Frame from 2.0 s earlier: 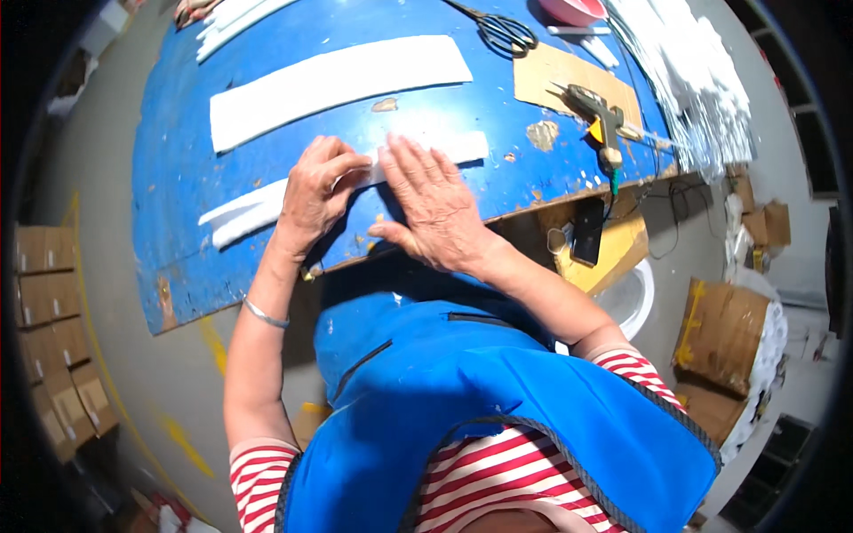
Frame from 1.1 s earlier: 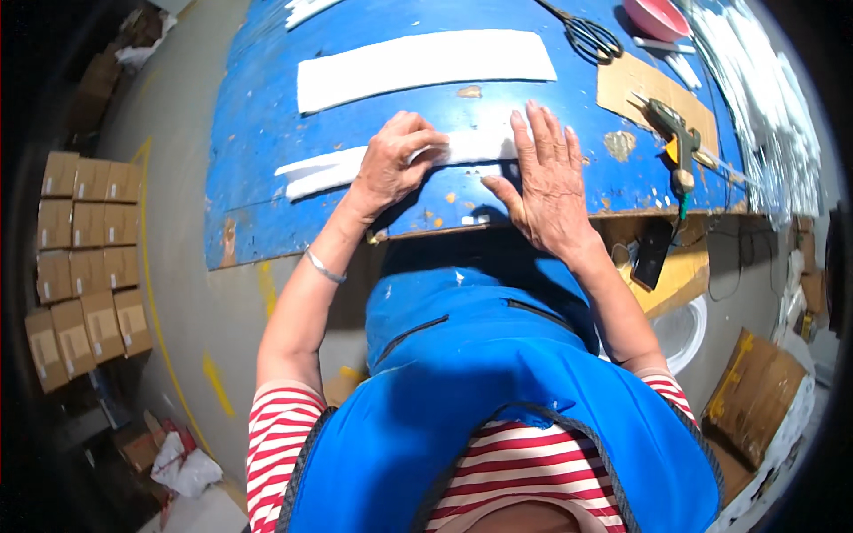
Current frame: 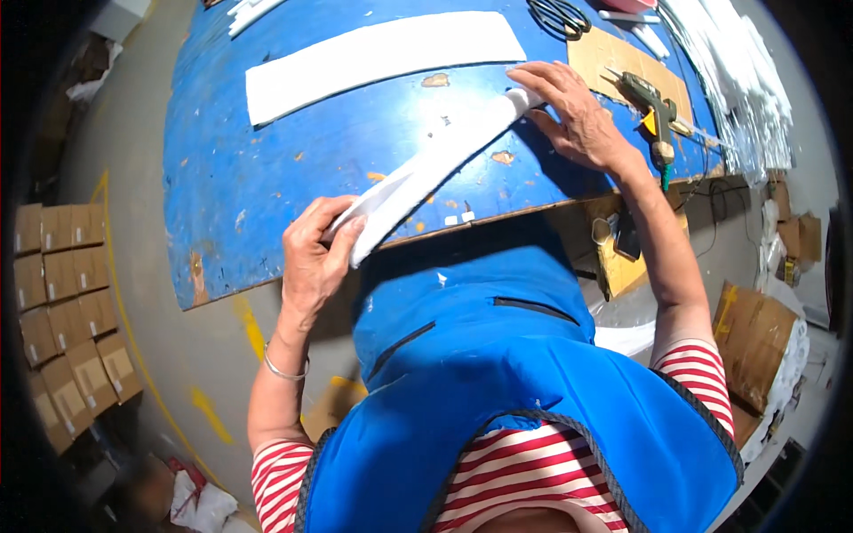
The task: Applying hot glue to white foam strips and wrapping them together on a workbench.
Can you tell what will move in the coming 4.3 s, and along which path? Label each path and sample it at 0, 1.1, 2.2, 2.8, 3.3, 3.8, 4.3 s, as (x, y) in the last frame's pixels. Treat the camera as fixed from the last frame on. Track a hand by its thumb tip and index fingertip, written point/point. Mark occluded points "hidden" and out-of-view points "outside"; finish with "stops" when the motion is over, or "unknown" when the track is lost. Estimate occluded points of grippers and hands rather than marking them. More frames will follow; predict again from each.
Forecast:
left hand: (357, 222)/(357, 208) (347, 236)/(342, 235) (337, 260)/(341, 241) (330, 251)/(336, 237) (345, 269)/(349, 252) (355, 267)/(353, 259) (363, 200)/(339, 177)

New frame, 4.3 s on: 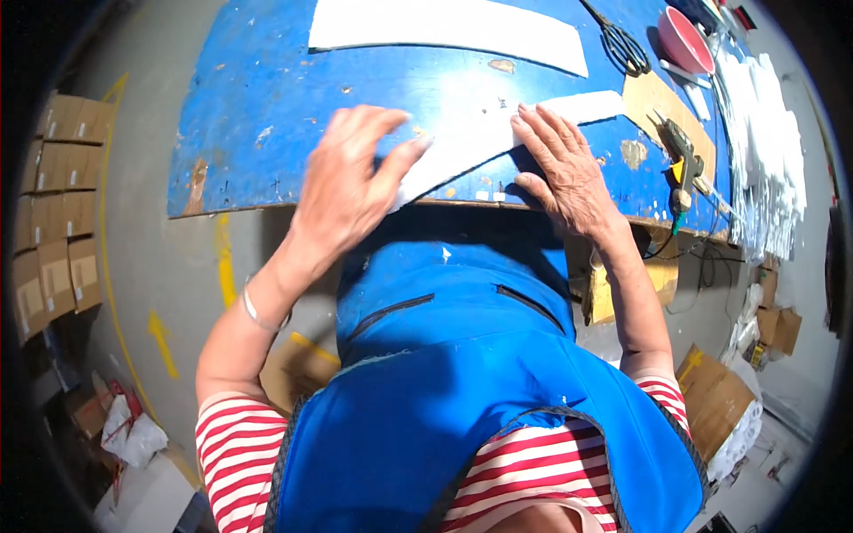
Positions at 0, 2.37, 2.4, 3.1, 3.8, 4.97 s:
folded white foam strip: (490, 133) (548, 163) (547, 161) (530, 166) (541, 173) (528, 128)
left hand: (411, 147)/(393, 118) (482, 257)/(478, 247) (478, 259)/(476, 249) (458, 260)/(468, 256) (447, 274)/(457, 268) (458, 169)/(460, 174)
right hand: (517, 177)/(518, 120) (577, 127)/(560, 135) (578, 125)/(560, 133) (579, 125)/(545, 129) (631, 99)/(590, 85) (569, 115)/(569, 87)

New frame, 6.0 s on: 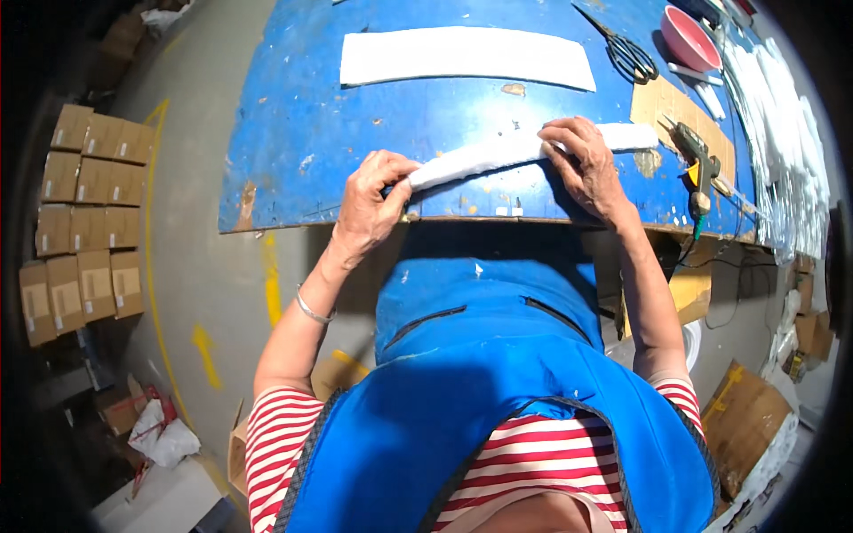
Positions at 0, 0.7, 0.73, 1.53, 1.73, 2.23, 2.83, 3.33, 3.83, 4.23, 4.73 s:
folded white foam strip: (522, 147) (525, 149) (525, 151) (541, 148) (539, 148) (535, 144) stops
dark green hot glue gun: (694, 148) (694, 148) (694, 148) (689, 150) (690, 147) (699, 146) (579, 210) (599, 101) (577, 94) (576, 90) (653, 95)
left hand: (415, 183)/(416, 170) (420, 180)/(417, 173) (420, 180)/(417, 173) (418, 180)/(419, 174) (419, 179)/(418, 173) (414, 166)/(411, 168) (408, 155)/(410, 161) (406, 156)/(406, 161) unknown
right hand: (550, 149)/(548, 137) (550, 149)/(548, 139) (549, 150)/(547, 139) (693, 179)/(695, 188) (691, 176)/(698, 184) (689, 176)/(697, 167) (577, 239)/(584, 207) (589, 140)/(599, 108) (573, 128)/(580, 110) (571, 122)/(577, 105) (623, 125)/(625, 113)

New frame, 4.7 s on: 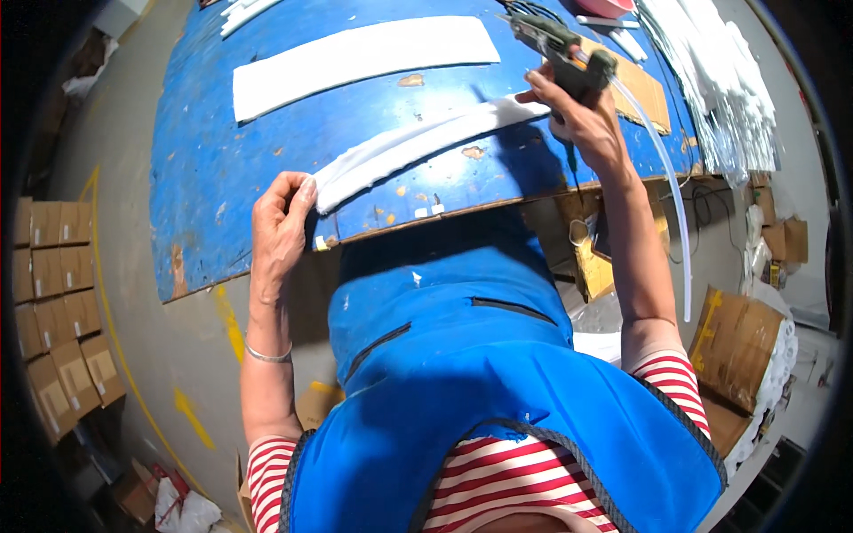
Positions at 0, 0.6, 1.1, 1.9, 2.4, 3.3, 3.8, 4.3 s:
folded white foam strip: (437, 133) (461, 121) (452, 121) stops
dark green hot glue gun: (562, 51) (591, 139) (564, 154) (533, 158) (528, 156) (528, 154) (526, 152) (520, 153)
left hand: (310, 182)/(315, 188) (393, 157)/(378, 116) (447, 108)/(433, 108) stops
right hand: (533, 89)/(535, 76) (564, 168)/(568, 144) (553, 185)/(562, 167) (536, 178)/(549, 171) (532, 177)/(544, 168) (535, 175)/(547, 166) (533, 171)/(544, 165) (529, 172)/(541, 165)

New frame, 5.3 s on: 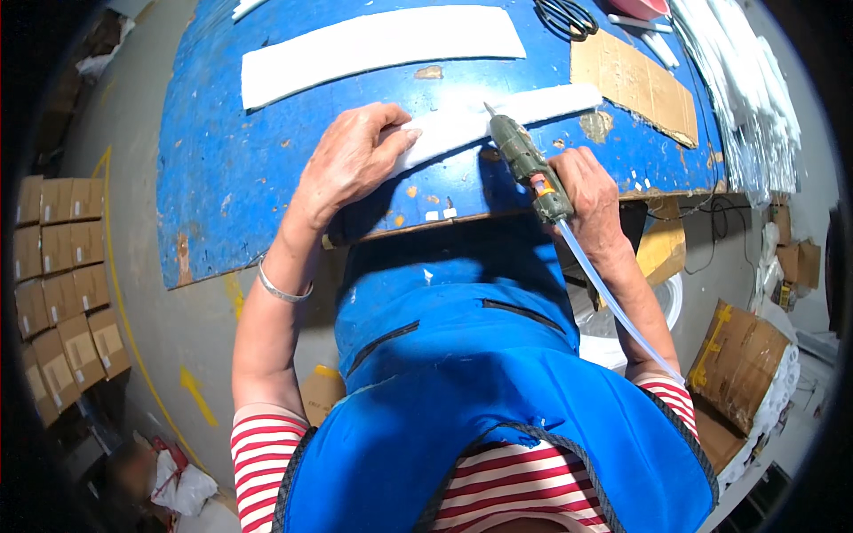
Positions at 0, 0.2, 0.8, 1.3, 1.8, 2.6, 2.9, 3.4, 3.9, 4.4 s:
folded white foam strip: (460, 123) (459, 124) (455, 126) (447, 130) (439, 132) (428, 136) (424, 137) (421, 138) stops
dark green hot glue gun: (529, 165) (527, 165) (517, 164) (508, 165) (500, 167) (487, 171) (485, 170) (478, 175) (471, 178) (462, 181)
left hand: (413, 133)/(402, 126) (396, 142)/(389, 130) (347, 167)/(344, 161) (335, 176)/(336, 170) stops

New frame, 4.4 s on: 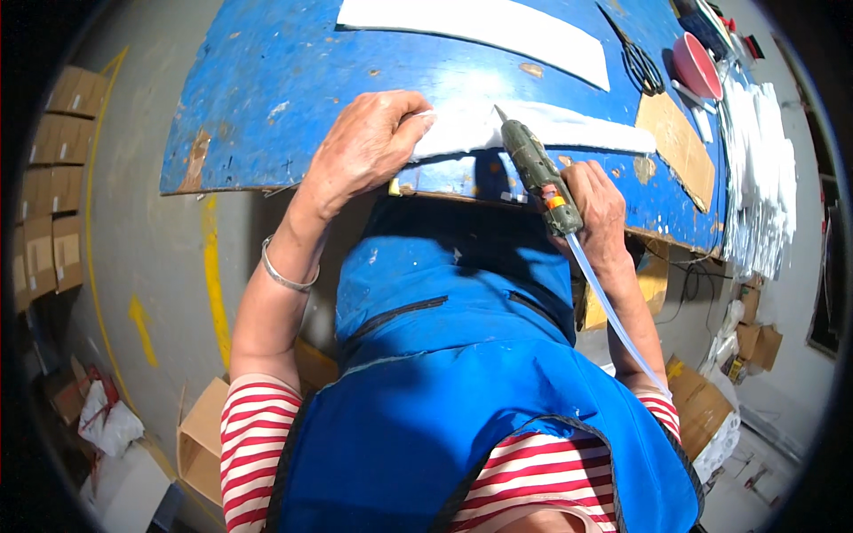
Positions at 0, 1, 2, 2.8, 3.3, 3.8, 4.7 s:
dark green hot glue gun: (540, 175) (548, 177) (535, 172) (523, 171) (515, 172) (508, 173) (494, 176)
left hand: (430, 117)/(420, 120) (416, 120)/(409, 116) (399, 116)/(395, 121) (397, 116)/(395, 123) (403, 115)/(399, 121) (403, 114)/(401, 117) (404, 113)/(405, 116)
right hand: (548, 192)/(564, 186) (552, 190)/(569, 189) (538, 193)/(557, 183) (528, 194)/(546, 181) (523, 194)/(538, 182) unknown

